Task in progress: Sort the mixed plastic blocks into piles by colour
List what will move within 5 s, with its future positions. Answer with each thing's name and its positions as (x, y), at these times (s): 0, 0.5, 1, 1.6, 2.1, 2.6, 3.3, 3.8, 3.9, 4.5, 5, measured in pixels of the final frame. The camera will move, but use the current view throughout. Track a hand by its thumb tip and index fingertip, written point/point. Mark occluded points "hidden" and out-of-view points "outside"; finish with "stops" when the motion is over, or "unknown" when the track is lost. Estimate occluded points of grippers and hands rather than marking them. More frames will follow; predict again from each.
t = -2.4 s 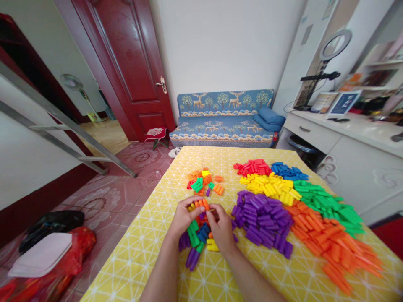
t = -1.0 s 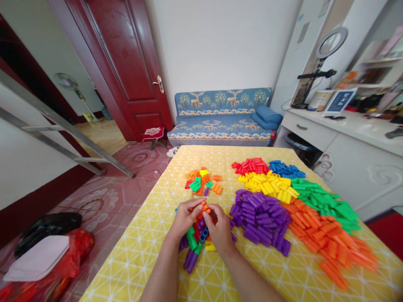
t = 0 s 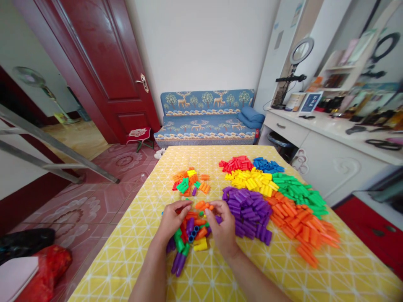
orange plastic block: (206, 206) (303, 204) hidden hidden hidden hidden hidden hidden hidden hidden hidden
purple plastic block: hidden (211, 219) (211, 219) (211, 219) (204, 225) (203, 229) (203, 226) (203, 225) (204, 224) (237, 205) hidden
right hand: (209, 209)/(210, 206) (306, 202)/(309, 200) (289, 205)/(287, 201) (218, 235)/(207, 217) (205, 232)/(202, 221) (208, 233)/(201, 227) (209, 231)/(201, 220) (206, 227)/(201, 221) (206, 226)/(202, 221) (238, 205)/(234, 200) (244, 202)/(242, 199)

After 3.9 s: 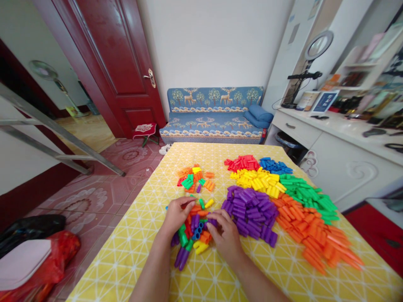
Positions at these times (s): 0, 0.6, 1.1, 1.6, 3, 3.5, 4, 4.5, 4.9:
purple plastic block: (212, 222) (247, 205) hidden hidden hidden hidden hidden hidden hidden
purple plastic block: (226, 246) (226, 246) (226, 246) (226, 246) (238, 224) hidden hidden hidden hidden
small bunch of mixed blocks: (195, 179) (195, 179) (195, 179) (195, 179) (195, 179) (195, 179) (196, 177) (195, 189) (195, 184)
left hand: (195, 202)/(197, 200) (194, 202)/(197, 200) (194, 202)/(197, 200) (194, 202)/(196, 200) (194, 202)/(197, 199) (185, 190)/(195, 192) (220, 183)/(219, 174) (208, 180)/(209, 182) (204, 176)/(200, 164)
right hand: (211, 224)/(206, 218) (244, 205)/(240, 200) (250, 202)/(247, 200) (227, 231)/(227, 226) (231, 220)/(229, 209) (202, 220)/(202, 208) stops

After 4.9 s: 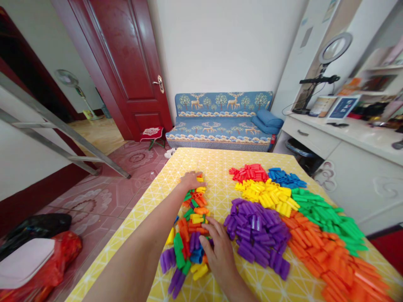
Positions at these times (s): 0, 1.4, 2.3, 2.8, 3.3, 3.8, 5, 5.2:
small bunch of mixed blocks: (196, 193) (196, 204) hidden hidden hidden hidden hidden hidden
left hand: (206, 185)/(202, 172) (196, 224)/(200, 210) (198, 224)/(202, 215) (196, 222)/(199, 214) (195, 223)/(199, 222) stops

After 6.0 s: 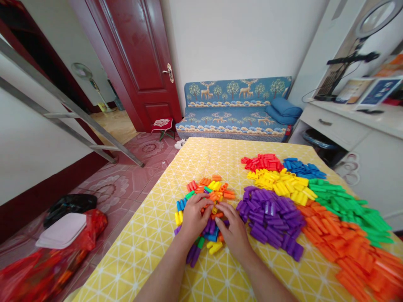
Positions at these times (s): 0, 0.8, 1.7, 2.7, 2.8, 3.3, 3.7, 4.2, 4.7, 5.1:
yellow plastic block: hidden hidden (216, 219) (290, 178) (287, 179) hidden hidden hidden hidden hidden
orange plastic block: hidden hidden hidden (217, 198) (217, 198) (217, 198) (216, 201) (220, 202) (283, 204) (359, 231)
left hand: (211, 205)/(215, 203) (213, 209)/(218, 204) (215, 210)/(219, 201) (215, 209)/(219, 205) (215, 209)/(219, 205) (213, 210)/(216, 197) (209, 209)/(212, 192) (206, 203)/(210, 194) stops
right hand: (219, 217)/(215, 206) (219, 218)/(217, 207) (218, 221)/(215, 211) (285, 178)/(288, 177) (283, 178)/(284, 176) (227, 203)/(219, 190) (216, 205)/(211, 198) (218, 207)/(219, 197) (281, 207)/(286, 197) (351, 224)/(364, 221)

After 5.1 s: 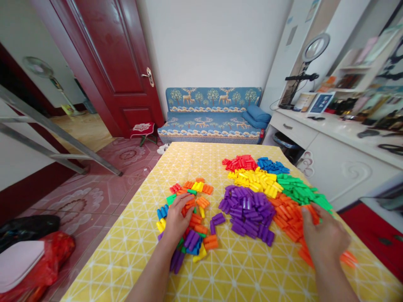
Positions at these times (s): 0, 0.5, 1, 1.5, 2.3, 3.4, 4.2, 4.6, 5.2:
heap of mixed blocks: (189, 222) (189, 222) (189, 222) (189, 222) (189, 222) (189, 222) (187, 222) (184, 222) (187, 214)
orange plastic block: (203, 202) (203, 202) (203, 202) (202, 207) (196, 210) (330, 230) (323, 227) stops
left hand: (191, 206)/(194, 198) (191, 206)/(195, 198) (188, 207)/(194, 196) (188, 206)/(194, 196) (188, 210)/(197, 202) (193, 207)/(198, 202) (192, 207)/(192, 195) (167, 200)/(166, 192) (181, 207)/(180, 193)
right hand: (305, 208)/(315, 205) (285, 206)/(284, 198) (203, 212)/(197, 197) (207, 203)/(204, 198) (197, 214)/(196, 200) (318, 221)/(322, 218) (198, 216)/(192, 197) (214, 231)/(208, 221) (189, 226)/(192, 204)

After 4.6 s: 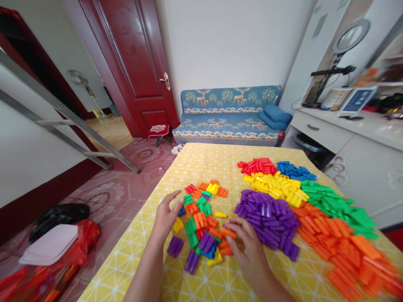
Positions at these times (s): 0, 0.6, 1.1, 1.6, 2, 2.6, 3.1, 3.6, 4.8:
heap of mixed blocks: (200, 223) (202, 215) stops
purple plastic block: hidden (196, 224) (196, 224) (196, 224) (198, 232) (287, 197) hidden hidden hidden
blue plastic block: hidden hidden (193, 195) (200, 198) (211, 206) (211, 206) (211, 206) (211, 206) (202, 233)
left hand: (183, 199)/(182, 192) (196, 208)/(195, 193) (195, 198)/(193, 191) (195, 196)/(198, 199) (197, 197)/(199, 195) stops
right hand: (230, 236)/(224, 225) (204, 227)/(207, 206) (205, 222)/(206, 206) (199, 229)/(194, 223) (196, 235)/(192, 229) (287, 200)/(282, 190) (278, 203)/(273, 195) (258, 209)/(251, 200) (200, 238)/(195, 227)

